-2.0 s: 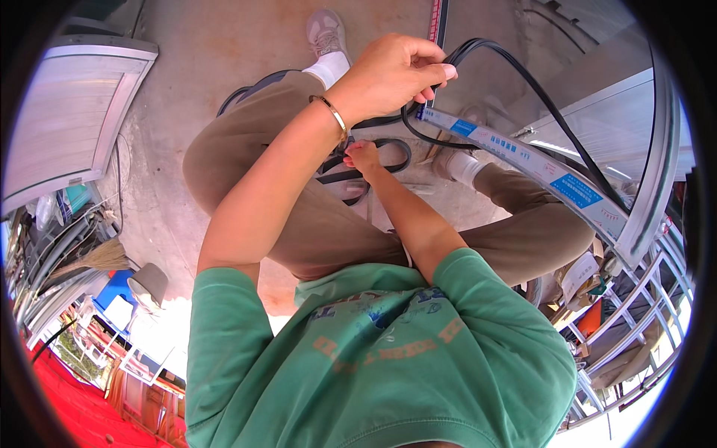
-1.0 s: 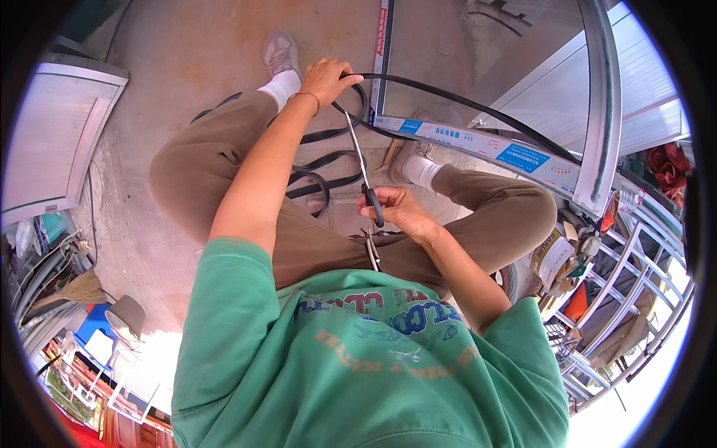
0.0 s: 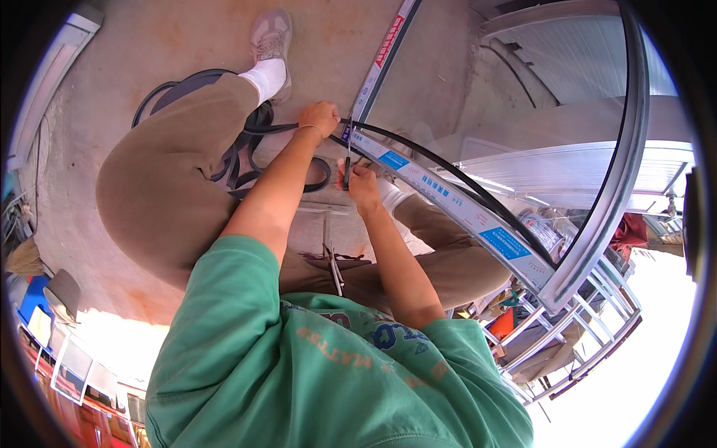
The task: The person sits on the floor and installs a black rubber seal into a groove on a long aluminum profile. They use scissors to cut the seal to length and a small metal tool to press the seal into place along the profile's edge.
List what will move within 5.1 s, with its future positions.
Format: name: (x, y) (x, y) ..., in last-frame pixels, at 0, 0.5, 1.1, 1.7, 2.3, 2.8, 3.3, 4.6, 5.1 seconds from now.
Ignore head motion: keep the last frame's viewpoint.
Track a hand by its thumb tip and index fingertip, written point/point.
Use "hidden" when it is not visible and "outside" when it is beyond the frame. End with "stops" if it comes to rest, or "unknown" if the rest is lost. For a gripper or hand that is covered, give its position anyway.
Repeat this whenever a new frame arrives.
black-handled scissors: (348, 157) (352, 165) (351, 164) (337, 176) (477, 284) (528, 275) (514, 290) (525, 268) (379, 237)
black rubber seal strip: (454, 170) (453, 175) (452, 171) (480, 185) stops
black rubber seal strip: hidden hidden hidden hidden (392, 165) hidden hidden (387, 183) (428, 242)
long coiled black rubber seal: (255, 157) (257, 159) (255, 159) (298, 150) (258, 130) (254, 99) (255, 169) (264, 129) (296, 177)
left hand: (337, 118)/(333, 116) (346, 122)/(341, 119) (345, 124)/(339, 120) (325, 135)/(317, 137) (359, 178)/(356, 169) (380, 153)/(379, 151) (358, 117)/(353, 111) (359, 216)/(364, 212) (398, 201)/(401, 184)
right hand: (340, 157)/(339, 175) (341, 165)/(341, 190) (337, 162)/(341, 183) (331, 189)/(334, 211) (478, 324)/(450, 318) (533, 289)/(523, 270) (531, 306)/(522, 273) (527, 282)/(520, 269) (386, 311)/(383, 303)

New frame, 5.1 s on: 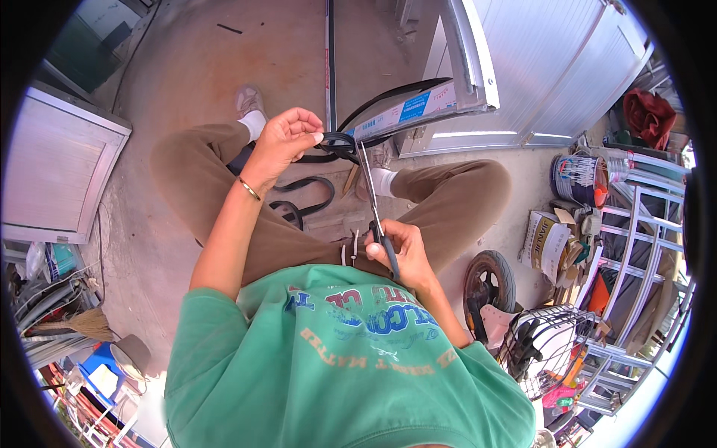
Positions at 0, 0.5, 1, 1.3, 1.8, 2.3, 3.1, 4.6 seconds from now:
black-handled scissors: (374, 207) (363, 176) (371, 162) (327, 155) (290, 142) stops
aluminum window frame with glass: (403, 114) (403, 114) (403, 114) (403, 114) (408, 112) (415, 121) (422, 176) (421, 186)
black rubber seal strip: (392, 93) (392, 93) (392, 93) (392, 93) (406, 90) (404, 88) (428, 147) (427, 146)
black rubber seal strip: (342, 142) (336, 138) (327, 160) (327, 160) (386, 123) (422, 102) (363, 122) (383, 131)
long coiled black rubber seal: (305, 196) (316, 196) stops
left hand: (321, 135)/(320, 125) (324, 134)/(323, 125) (304, 117)/(295, 101) (314, 130)/(310, 144) (384, 102)/(382, 86) (356, 102)/(349, 103) (336, 128)/(332, 125) (336, 137)/(335, 135)
right hand: (365, 242)/(372, 245) (336, 196)/(344, 211) (337, 187)/(345, 201) (329, 180)/(326, 185) (439, 103)/(433, 89) (399, 129)/(394, 121) (345, 134)/(343, 129) (337, 155)/(336, 147)

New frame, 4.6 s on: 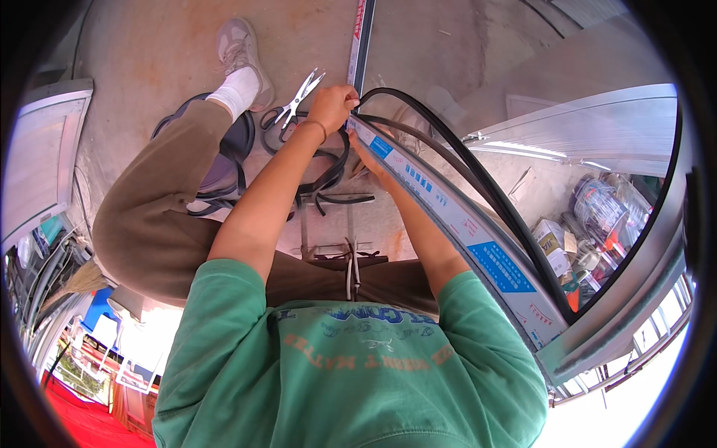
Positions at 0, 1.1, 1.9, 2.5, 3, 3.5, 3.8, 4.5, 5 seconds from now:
aluminum window frame with glass: (448, 213) (469, 188) (478, 192) (467, 205) (468, 207) (469, 196) (468, 204) (469, 218) (478, 204)
black rubber seal strip: (470, 160) (491, 138) (492, 143) (488, 153) (489, 156) (490, 152) (489, 152) (490, 163) (505, 174)
black rubber seal strip: (426, 139) (471, 150) (471, 152) (458, 155) (459, 155) (461, 148) (459, 150) (462, 161) (488, 178)
left hand: (357, 103)/(354, 99) (379, 105)/(378, 101) (375, 140)/(381, 119) (360, 126)/(362, 113) (365, 137)/(366, 120) (365, 139)/(373, 118) (358, 133)/(359, 107) (359, 135)/(361, 118) (446, 122)/(438, 115)
right hand: (354, 137)/(354, 124) (398, 131)/(397, 112) (379, 146)/(395, 129) (364, 149)/(375, 121) (366, 148)/(376, 129) (366, 145)/(371, 134) (359, 144)/(372, 112) (365, 139)/(366, 118) (460, 156)/(455, 133)

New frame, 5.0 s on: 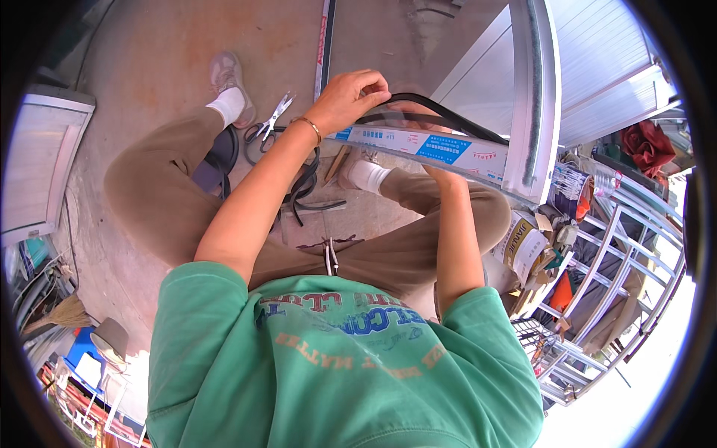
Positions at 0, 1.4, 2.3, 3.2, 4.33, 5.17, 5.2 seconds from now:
left hand: (389, 98)/(383, 96) (386, 143)/(386, 120) (363, 120)/(360, 115) (361, 145)/(364, 118) (346, 120)/(350, 114) (347, 139)/(350, 120) (349, 142)/(351, 120)
right hand: (405, 123)/(399, 109) (379, 140)/(398, 124) (366, 143)/(369, 139) (365, 144)/(367, 136) (370, 141)/(380, 122) (361, 138)/(372, 126) (362, 138)/(372, 124)

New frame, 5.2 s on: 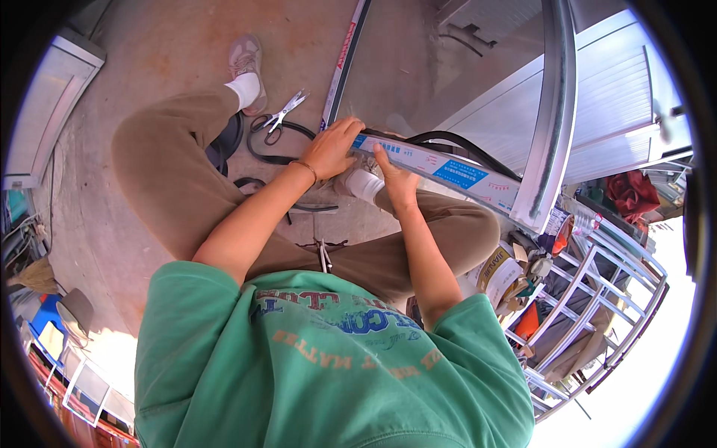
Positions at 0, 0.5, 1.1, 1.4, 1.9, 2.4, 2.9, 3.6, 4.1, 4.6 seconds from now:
aluminum window frame with glass: (437, 167) (434, 171) (433, 167) (434, 170) (433, 159) (439, 159) (440, 154) (436, 153) (417, 147) (421, 147)
black rubber seal strip: (443, 134) (439, 138) (439, 135) (439, 139) (441, 128) (455, 132) (452, 135) (446, 131) (431, 122) (436, 124)
left hand: (356, 149)/(363, 128) (359, 153)/(366, 129) (364, 150)/(364, 126) (358, 153)/(357, 130) (410, 126)/(414, 119) (444, 131)/(436, 125) (420, 172)/(436, 136) (413, 158)/(428, 135) (399, 127)/(407, 123) (399, 152)/(412, 130)
right hand: (372, 147)/(383, 136) (371, 152)/(380, 135) (365, 149)/(376, 135) (370, 153)/(389, 138) (398, 168)/(418, 147) (436, 173)/(452, 157) (429, 160)/(447, 149) (420, 155)/(435, 149) (408, 162)/(414, 154) (405, 161)/(411, 158)

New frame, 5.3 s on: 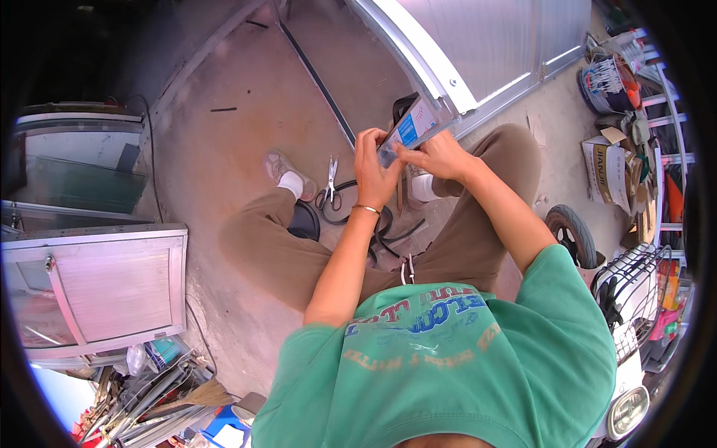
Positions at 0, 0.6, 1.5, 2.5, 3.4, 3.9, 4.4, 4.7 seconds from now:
aluminum window frame with glass: (406, 132) (403, 138) (413, 133) (413, 131) (409, 135) (380, 156) stops
black rubber seal strip: (400, 106) (409, 104) (415, 104) (414, 102) (378, 139) stops
small slim pressing tool: (400, 196) (400, 196) hidden hidden hidden (412, 192) (418, 233) (365, 205)
left hand: (405, 156)/(384, 137) (400, 110)/(398, 100) (430, 142)/(404, 107) (435, 130)/(408, 97) (383, 181)/(379, 178) (414, 199)/(412, 196) (420, 229)/(418, 215) (370, 202)/(369, 189)
right hand: (396, 152)/(401, 144) (403, 137)/(410, 113) (414, 138)/(422, 103) (416, 137)/(426, 89) outside outside outside outside

